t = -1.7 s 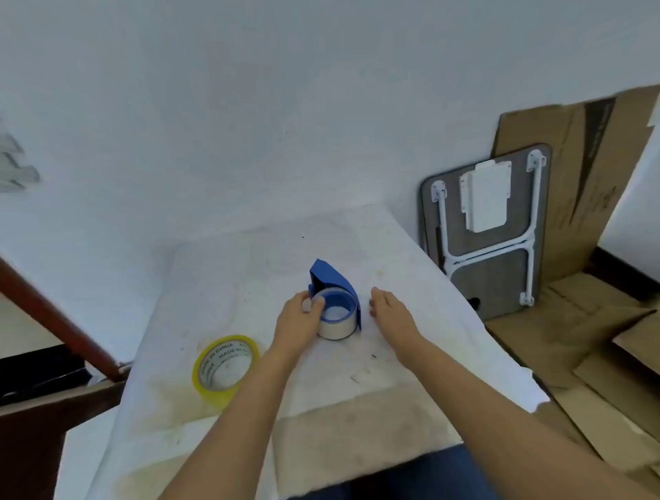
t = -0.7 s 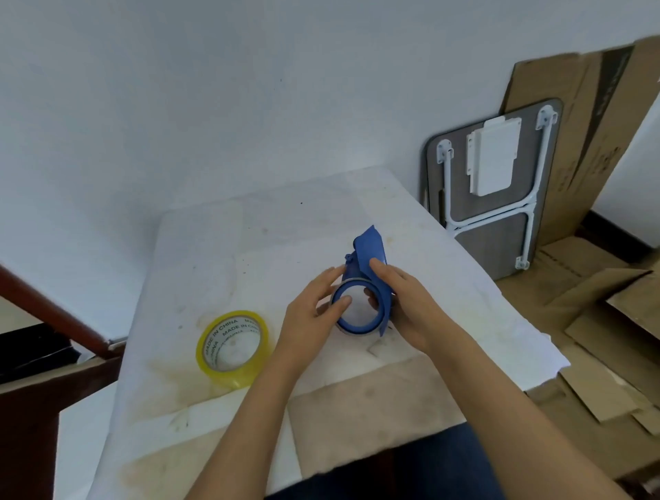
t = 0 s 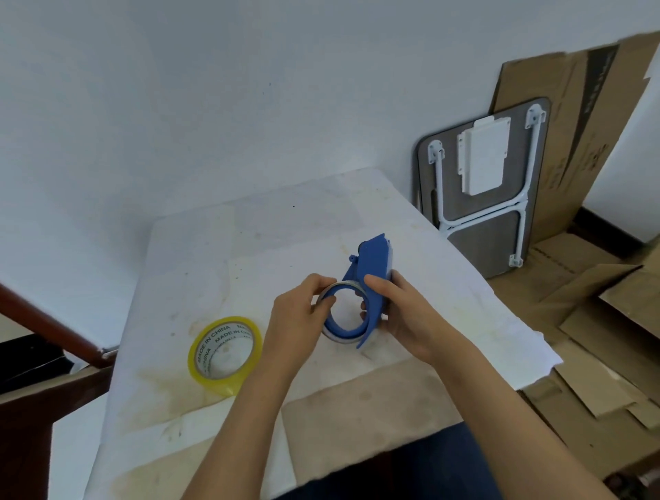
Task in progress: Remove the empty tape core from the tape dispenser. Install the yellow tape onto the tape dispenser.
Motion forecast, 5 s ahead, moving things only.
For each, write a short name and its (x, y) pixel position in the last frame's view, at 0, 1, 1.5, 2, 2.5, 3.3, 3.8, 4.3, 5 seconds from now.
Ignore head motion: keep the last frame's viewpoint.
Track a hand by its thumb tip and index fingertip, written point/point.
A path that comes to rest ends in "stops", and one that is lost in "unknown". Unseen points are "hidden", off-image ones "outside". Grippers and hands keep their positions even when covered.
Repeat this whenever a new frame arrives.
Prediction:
blue tape dispenser: (365, 283) (366, 273) (368, 278) (375, 275) (378, 268) (380, 289) stops
empty tape core: (344, 312) (355, 307) (346, 309) (341, 286) (310, 260) (301, 258) stops
yellow tape roll: (226, 355) (226, 355) (226, 355) (226, 355) (226, 355) (226, 355) (226, 355) (253, 335) (326, 260)
left hand: (330, 294)/(337, 285) (368, 333)/(359, 261) (337, 336)/(344, 266) (359, 308)/(340, 258) (325, 277)/(292, 235) (323, 271)/(310, 229) (229, 327)/(221, 291) (240, 311)/(248, 296) (311, 279)/(318, 263)
right hand: (362, 279)/(360, 274) (362, 263)/(365, 262) (365, 259)/(365, 267) (374, 257)/(378, 261) (379, 253)/(388, 260) (389, 249)/(398, 253) (312, 276)/(310, 256) (313, 282)/(306, 275) (337, 256)/(339, 218)

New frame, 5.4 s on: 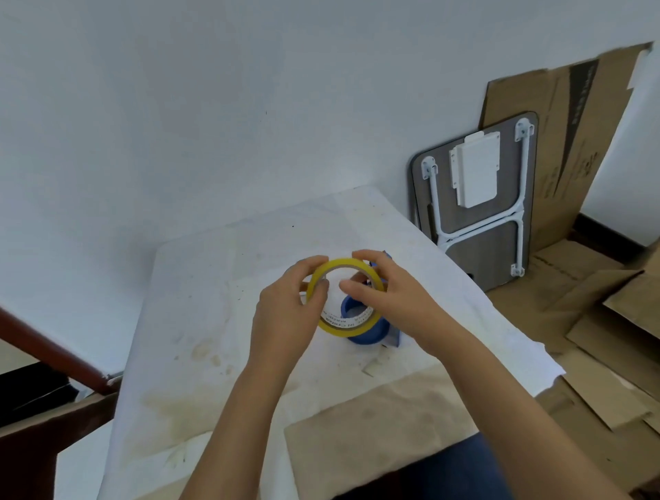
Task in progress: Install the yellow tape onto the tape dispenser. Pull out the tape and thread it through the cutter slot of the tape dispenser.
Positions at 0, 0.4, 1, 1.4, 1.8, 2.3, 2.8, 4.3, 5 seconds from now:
blue tape dispenser: (371, 318) (371, 318) (371, 318) (379, 293) (386, 286) (386, 288) (386, 285) (365, 257) (374, 272)
yellow tape roll: (345, 297) (345, 298) (342, 295) (353, 308) (364, 302) (365, 311) (367, 314) (363, 296) (370, 308)
left hand: (323, 276)/(323, 258) (329, 279)/(332, 261) (315, 271)/(323, 259) (337, 280)/(341, 276) (352, 271)/(352, 268) (345, 282)/(348, 281) (351, 290)/(355, 277) (377, 307)/(364, 279) (379, 321)/(375, 292)
right hand: (343, 278)/(348, 252) (346, 287)/(352, 273) (395, 250)/(388, 250) (387, 277)/(395, 274) (390, 279)/(395, 279) (392, 279)/(396, 278) (376, 302)/(395, 282) (375, 277)/(380, 286) (382, 263)/(377, 275)

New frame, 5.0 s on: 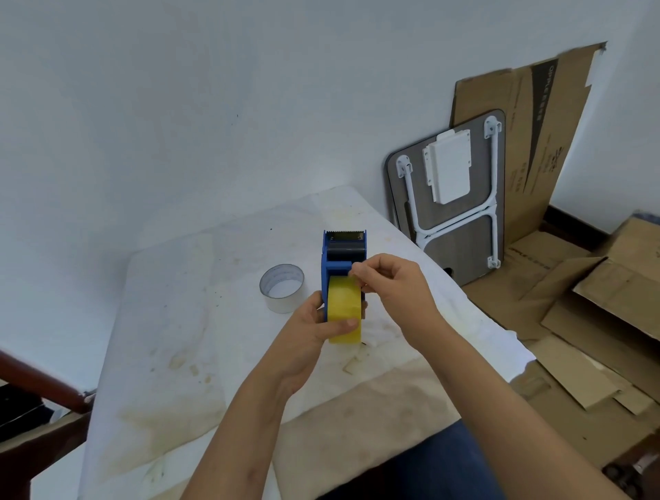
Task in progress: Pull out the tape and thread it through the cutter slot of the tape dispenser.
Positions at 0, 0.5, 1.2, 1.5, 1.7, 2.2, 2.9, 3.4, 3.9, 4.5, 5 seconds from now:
blue tape dispenser: (342, 272) (337, 275) (350, 270) (353, 271) (353, 270) (354, 270) (359, 278) (361, 281) (350, 286) (351, 285) (355, 277)
yellow tape roll: (343, 308) (341, 310) (347, 310) (351, 312) (351, 311) (351, 312) (351, 317) (349, 319) (340, 324) (341, 323) (343, 308)
left hand: (356, 320)/(352, 292) (353, 304)/(350, 286) (355, 305)/(358, 290) (354, 305)/(360, 289) (354, 302)/(361, 288) (355, 303)/(362, 287) (356, 309)/(364, 297) (356, 313)/(363, 303) (349, 316)/(355, 306) (350, 316)/(353, 307) (361, 307)/(348, 290)
right hand: (356, 263)/(352, 275) (352, 278)/(350, 264) (363, 264)/(368, 267) (368, 256)/(372, 259) (370, 259)/(375, 262) (368, 253)/(374, 257) (377, 247)/(376, 249) (384, 248)/(386, 253) (362, 246)/(359, 262) (357, 256)/(362, 261) (369, 249)/(371, 254)

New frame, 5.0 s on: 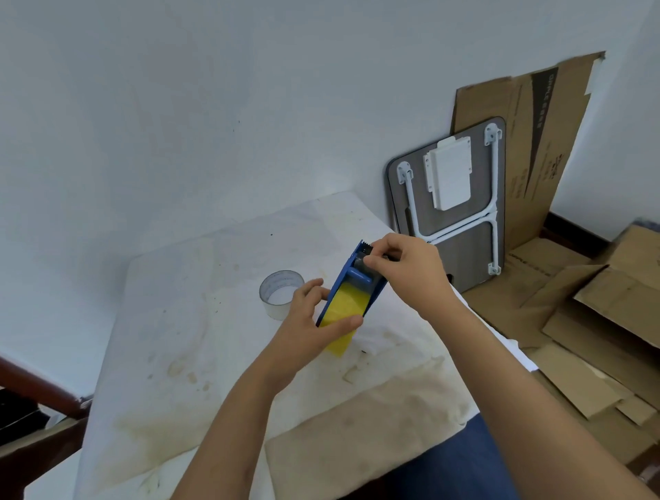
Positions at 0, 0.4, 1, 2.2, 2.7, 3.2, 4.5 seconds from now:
blue tape dispenser: (356, 283) (355, 279) (363, 290) (359, 310) (359, 310) (358, 304) (355, 289)
yellow tape roll: (343, 315) (344, 315) (357, 330) (352, 352) (349, 349) (348, 344) (352, 336)
left hand: (362, 314)/(349, 297) (355, 309)/(339, 283) (373, 338)/(342, 273) (364, 392)/(347, 298) (355, 395)/(345, 292) (354, 392)/(348, 293) (352, 381)/(356, 296)
right hand: (370, 256)/(372, 261) (365, 248)/(368, 253) (367, 246)/(370, 251) (364, 247)/(368, 255) (365, 260)/(365, 265) (357, 261)/(360, 259) (368, 236)/(353, 246)

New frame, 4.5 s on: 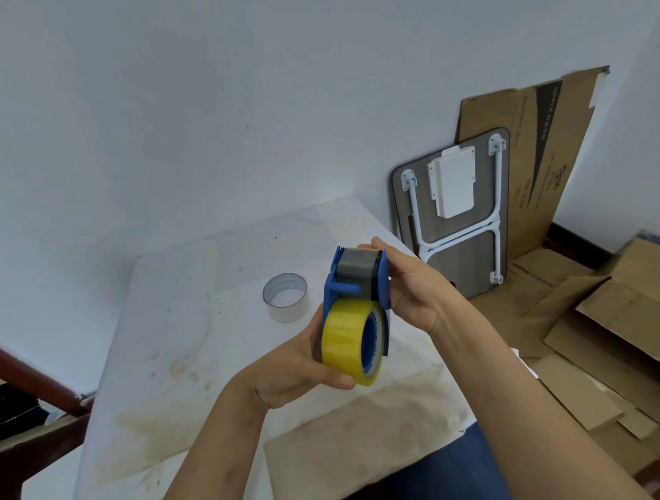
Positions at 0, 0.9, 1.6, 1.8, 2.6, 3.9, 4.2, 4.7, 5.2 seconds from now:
blue tape dispenser: (358, 294) (352, 274) (355, 290) (356, 287) (353, 273) (354, 264) (349, 269) (347, 254) (336, 275)
yellow tape roll: (354, 340) (317, 289) (331, 306) (333, 301) hidden hidden hidden hidden hidden
left hand: (352, 384)/(358, 301) (295, 281)/(307, 267) (337, 248)/(341, 236) (332, 240)/(332, 236) (317, 228)/(320, 232) (305, 245)/(309, 242) (292, 235)/(296, 234) (322, 242)/(313, 231) (290, 226)/(297, 225)
right hand: (372, 242)/(357, 252) (380, 235)/(346, 255) (351, 247)/(353, 263) (345, 254)/(355, 259) (344, 264)/(364, 247) (350, 266)/(372, 236) (344, 271)/(364, 241) (342, 262)/(362, 228) (334, 282)/(340, 246)

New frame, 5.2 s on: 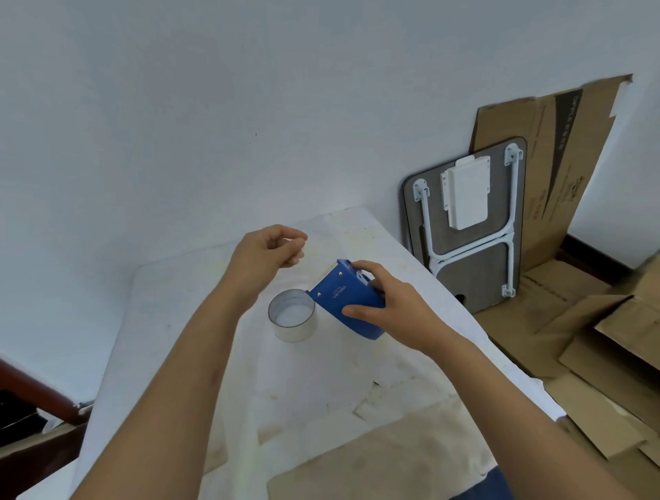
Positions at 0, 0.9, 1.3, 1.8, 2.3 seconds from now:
blue tape dispenser: (348, 297) (351, 301) (349, 289) (358, 282) (374, 275)
left hand: (299, 243)/(306, 241) (304, 271)/(311, 271) (299, 250)/(304, 259) (326, 281)/(338, 277) (356, 300)/(355, 288)
right hand: (346, 305)/(352, 265) (352, 319)/(358, 271) (351, 301)/(363, 255) (360, 290)/(369, 253) (371, 288)/(370, 254)

